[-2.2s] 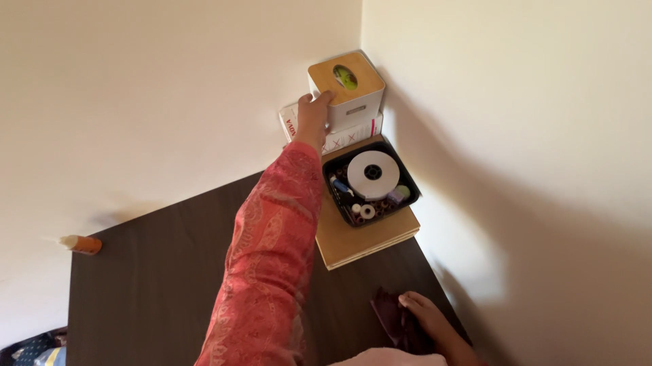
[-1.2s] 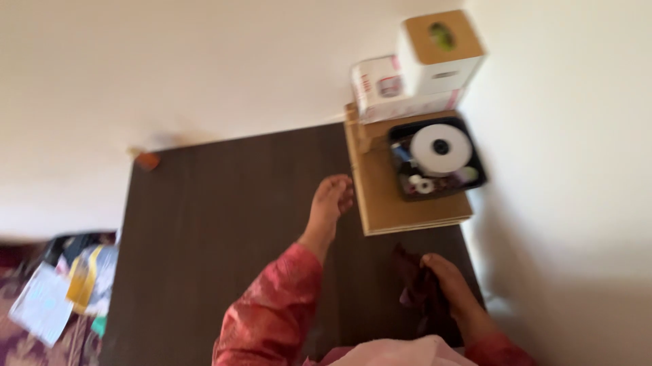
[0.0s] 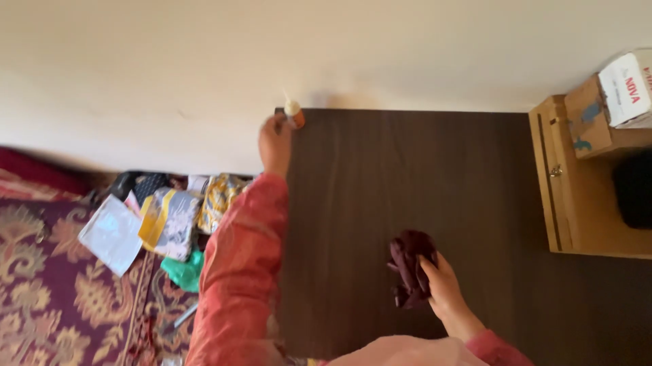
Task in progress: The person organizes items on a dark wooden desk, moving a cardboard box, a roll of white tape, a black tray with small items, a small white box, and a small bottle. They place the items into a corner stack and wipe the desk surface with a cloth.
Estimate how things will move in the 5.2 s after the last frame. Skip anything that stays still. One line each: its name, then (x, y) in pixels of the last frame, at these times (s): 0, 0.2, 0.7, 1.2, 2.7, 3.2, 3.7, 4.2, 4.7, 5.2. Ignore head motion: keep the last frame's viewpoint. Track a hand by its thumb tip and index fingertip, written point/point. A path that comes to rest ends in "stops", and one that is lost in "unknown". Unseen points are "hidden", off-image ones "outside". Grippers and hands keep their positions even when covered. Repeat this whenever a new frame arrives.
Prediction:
small bottle with long white nozzle: (294, 113) (296, 112) (355, 155) (454, 236) (439, 295) (456, 332) (438, 280) (459, 315) (481, 361) (462, 327)
dark maroon cloth: (411, 267) (412, 270) (429, 200) (437, 230) (424, 257) (433, 301) (416, 256) (436, 267) (438, 321) (434, 288)
left hand: (290, 124)/(286, 117) (294, 102)/(287, 95) (350, 138)/(350, 128) (432, 214)/(436, 202) (387, 262)/(411, 267) (403, 264)/(426, 294) (393, 247)/(412, 270) (453, 270)/(430, 252) (453, 301)/(458, 283) (457, 316)/(460, 294)
right hand: (419, 256)/(416, 247) (421, 260)/(417, 252) (442, 202)/(442, 188) (431, 213)/(432, 206) (439, 249)/(434, 236) (445, 311)/(430, 280) (410, 292)/(418, 249) (415, 285)/(429, 231) (464, 319)/(442, 301) (457, 297)/(447, 256)

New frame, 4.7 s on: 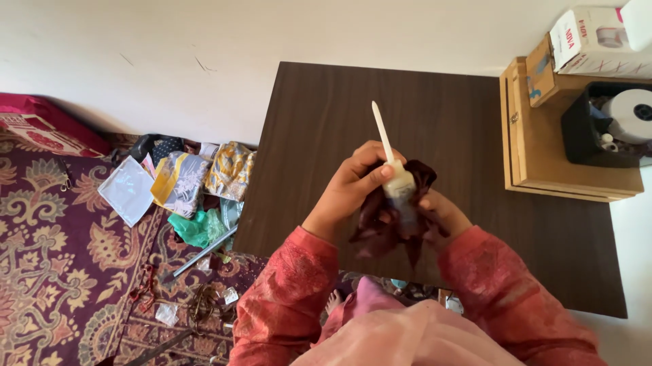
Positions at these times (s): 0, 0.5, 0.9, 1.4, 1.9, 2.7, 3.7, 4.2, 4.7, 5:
small bottle with long white nozzle: (401, 190) (401, 192) (394, 175) (369, 156) (393, 164) (451, 145) (506, 73) stops
dark maroon cloth: (392, 219) (400, 213) (404, 202) (380, 192) (392, 160) (502, 196) (467, 209) (466, 211) (456, 206) (462, 198)
left hand: (394, 170)/(402, 163) (397, 184)/(403, 172) (411, 193)/(403, 146) (372, 164)/(359, 129) (383, 191)/(366, 144) (445, 165)/(435, 144) (491, 94)/(487, 77) (489, 92)/(479, 77) (436, 137)/(437, 131) (389, 187)/(390, 183)
right hand: (414, 216)/(398, 203) (417, 217)/(415, 188) (413, 166)/(397, 177) (369, 190)/(375, 180) (379, 160)/(393, 141) (500, 178)/(508, 178) (455, 211)/(462, 197) (458, 219)/(463, 205) (450, 224)/(455, 196) (456, 210)/(463, 189)

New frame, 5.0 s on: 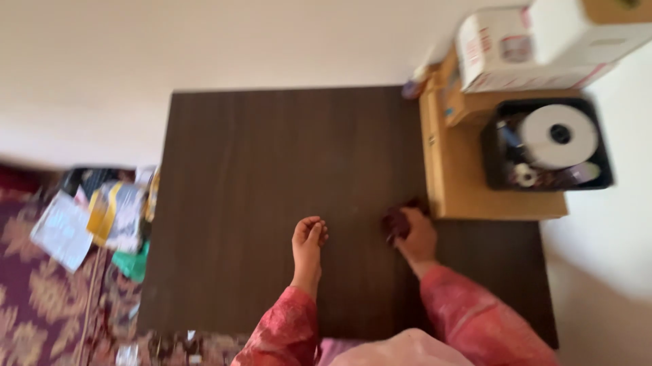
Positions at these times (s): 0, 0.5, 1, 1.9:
dark maroon cloth: (400, 222) (391, 214) (290, 328) (277, 242)
left hand: (318, 225)/(319, 220) (256, 323)/(257, 316) outside outside
right hand: (396, 236)/(401, 211) (379, 215)/(386, 205) (309, 348)/(288, 333) (281, 253)/(267, 235)

